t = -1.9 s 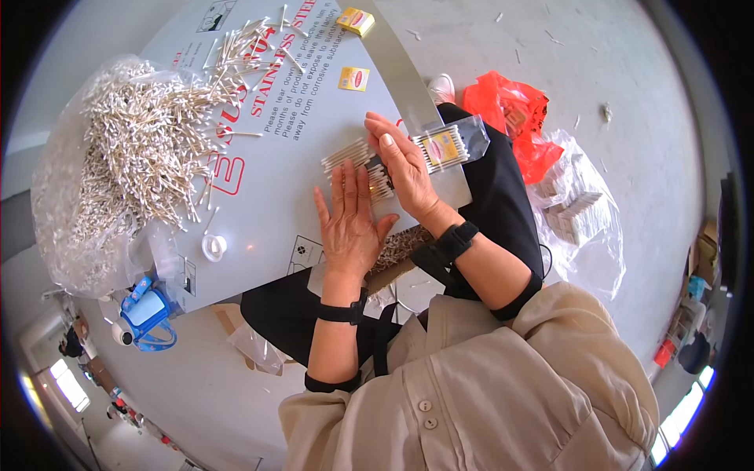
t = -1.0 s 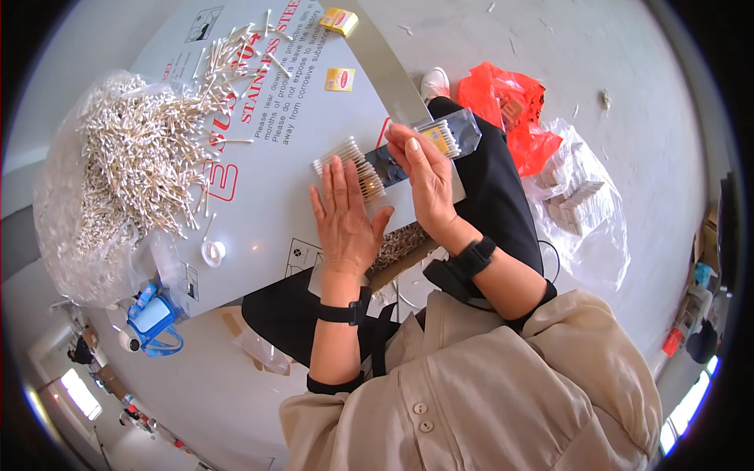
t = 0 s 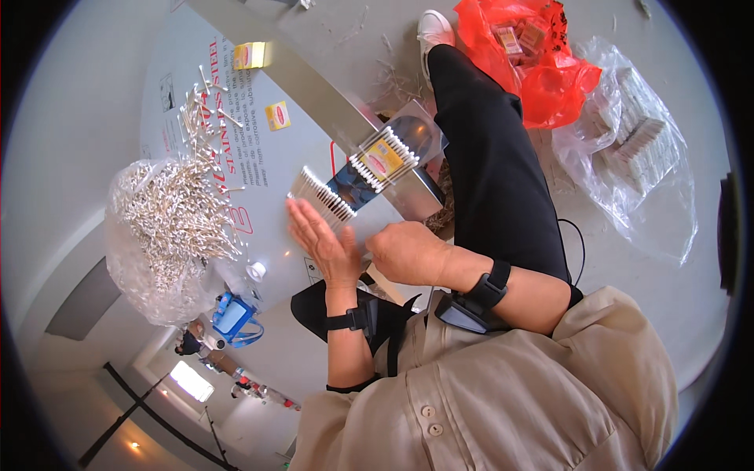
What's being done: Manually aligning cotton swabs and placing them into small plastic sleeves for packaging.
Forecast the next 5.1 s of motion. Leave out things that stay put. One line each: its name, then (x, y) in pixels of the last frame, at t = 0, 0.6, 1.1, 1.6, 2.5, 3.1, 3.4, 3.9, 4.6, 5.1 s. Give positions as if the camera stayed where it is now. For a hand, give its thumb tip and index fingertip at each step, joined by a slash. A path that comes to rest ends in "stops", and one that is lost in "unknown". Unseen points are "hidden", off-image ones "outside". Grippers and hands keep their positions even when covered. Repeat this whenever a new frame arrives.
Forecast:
row of aligned cotton swabs: (322, 199) (321, 195) (319, 192) (317, 189) (319, 194) (319, 194) (319, 194) (322, 192) stops
left hand: (353, 224)/(297, 199) (333, 195)/(287, 177) unknown
right hand: (380, 258)/(385, 258) (392, 274)/(393, 273) (391, 273)/(394, 271) (393, 276)/(392, 277) (389, 268)/(395, 263) (374, 209)/(389, 213) (345, 191)/(341, 169) (304, 170)/(301, 140) (284, 140)/(285, 118) (297, 157)/(294, 136)

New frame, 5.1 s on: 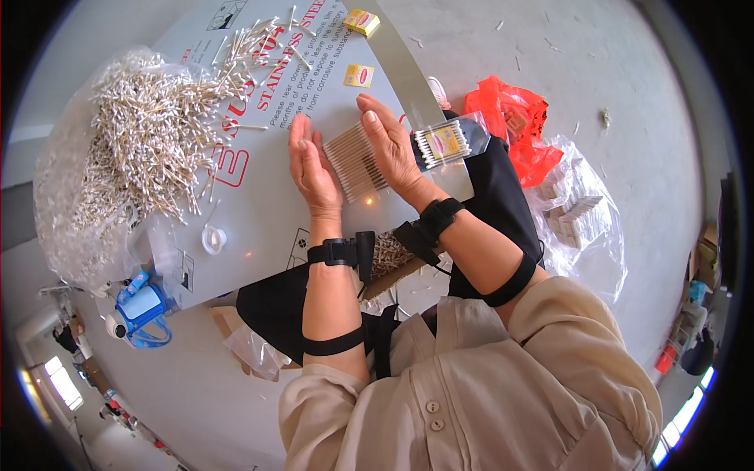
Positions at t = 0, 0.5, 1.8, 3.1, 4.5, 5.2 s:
row of aligned cotton swabs: (355, 162) (356, 158) (355, 153) (356, 154) (360, 156) (369, 172)
left hand: (298, 139)/(296, 116) (340, 209)/(303, 177) unknown
right hand: (368, 113)/(359, 102) (403, 161)/(399, 153) (394, 179)/(390, 174) (388, 166)/(383, 161) (371, 147)/(369, 146) (368, 148)/(365, 139)

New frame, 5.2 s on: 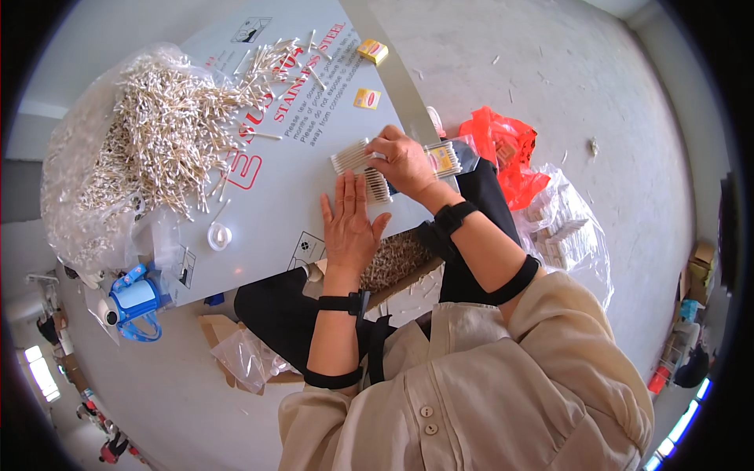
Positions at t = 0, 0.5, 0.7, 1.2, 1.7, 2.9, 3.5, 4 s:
row of aligned cotton swabs: (370, 186) (371, 187) (371, 186) (372, 187) (384, 179) (409, 168) (434, 162) (435, 163)
left hand: (387, 214)/(358, 176) (387, 214)/(359, 176) (387, 213)/(359, 176) (385, 210)/(358, 175) (402, 202)/(371, 167) (397, 160)/(371, 136) (428, 152)/(405, 129) (348, 176)/(332, 157)
right hand: (371, 164)/(368, 156) (363, 156)/(359, 150) (371, 146)/(366, 135) (387, 205)/(368, 177) (405, 193)/(387, 170) (458, 137)/(452, 124) (447, 142)/(436, 135) (463, 136)/(465, 121)

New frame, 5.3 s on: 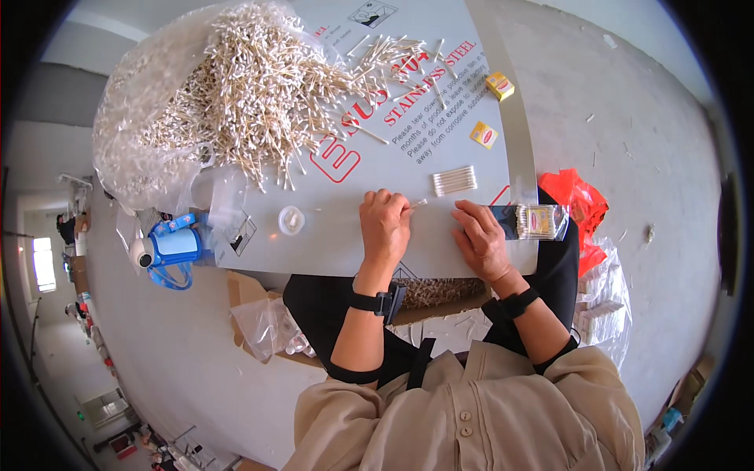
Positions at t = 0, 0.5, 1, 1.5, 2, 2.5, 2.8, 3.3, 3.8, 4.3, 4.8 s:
few loose cotton swabs: (415, 205) (403, 214) (405, 221) (445, 224) stops
single cotton swab: (372, 135) (372, 135) (372, 135) (372, 135) (372, 135) (375, 137) (383, 174) (383, 174) (383, 174) (383, 174) (389, 171)
pinch of cotton swabs: hidden hidden hidden hidden hidden hidden hidden (343, 122) (368, 155) stops
left hand: (398, 208)/(398, 204) (320, 191)/(322, 189) (378, 230)/(376, 227) (427, 218)/(429, 215) (345, 196)/(342, 184) (361, 145)/(363, 136) (352, 143)/(347, 136) (344, 133)/(338, 136) (360, 163)/(356, 165) (365, 158)/(352, 156) (376, 165)/(360, 145)
right hand: (458, 233)/(457, 212) (437, 223)/(434, 203) (436, 220)/(436, 216) (458, 235)/(464, 233) (475, 228)/(481, 224) stops

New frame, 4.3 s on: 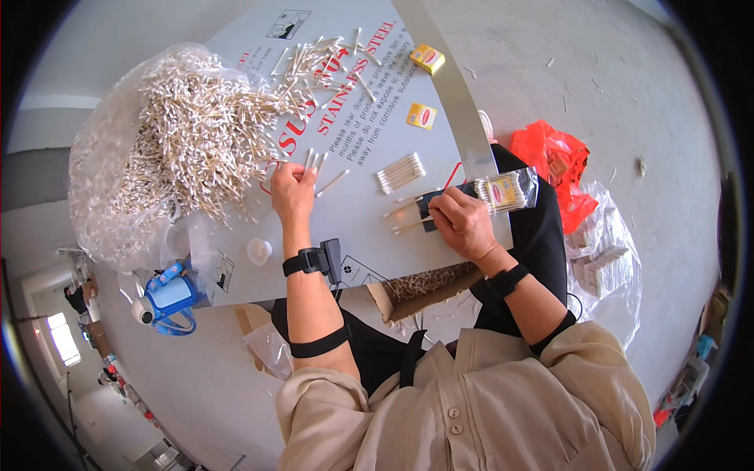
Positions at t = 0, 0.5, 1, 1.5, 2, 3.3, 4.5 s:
small batch of cotton swabs: (401, 173) (401, 173) (401, 173) (401, 173) (401, 173) (417, 194) (419, 199)
single cotton swab: (332, 183) (338, 178) (336, 179) (393, 209) (404, 206) hidden hidden
pinch of cotton swabs: (313, 164) (316, 163) (332, 176) (393, 206) (403, 202) hidden hidden
left hand: (314, 170)/(302, 171) (326, 175)/(304, 161) (324, 190)/(320, 184) (380, 213)/(381, 212) (379, 213)/(375, 197) (391, 181)/(388, 157) (369, 194)/(358, 164)
right hand: (436, 210)/(439, 210) (436, 211)/(438, 208) (427, 210)/(426, 203) (433, 217)/(433, 218) (443, 206)/(445, 192) (436, 164)/(421, 149) (453, 182)/(439, 161)

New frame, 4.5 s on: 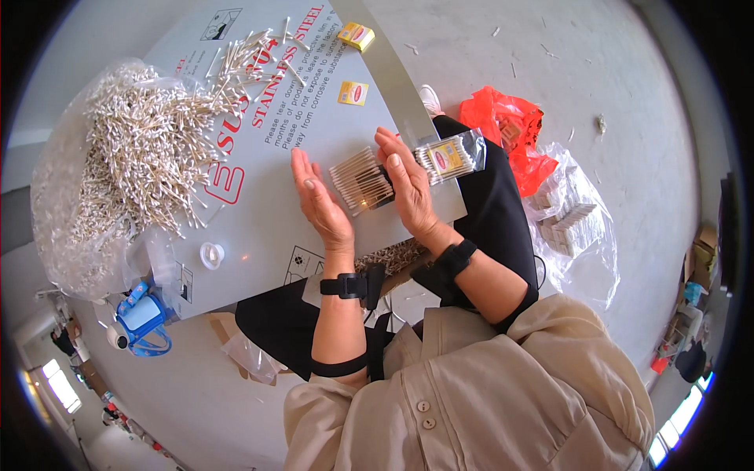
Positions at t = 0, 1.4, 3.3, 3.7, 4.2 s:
right hand: (391, 155)/(376, 136) (388, 150)/(376, 133) (394, 196)/(392, 189) (393, 197)/(392, 189) (390, 195)/(388, 182)

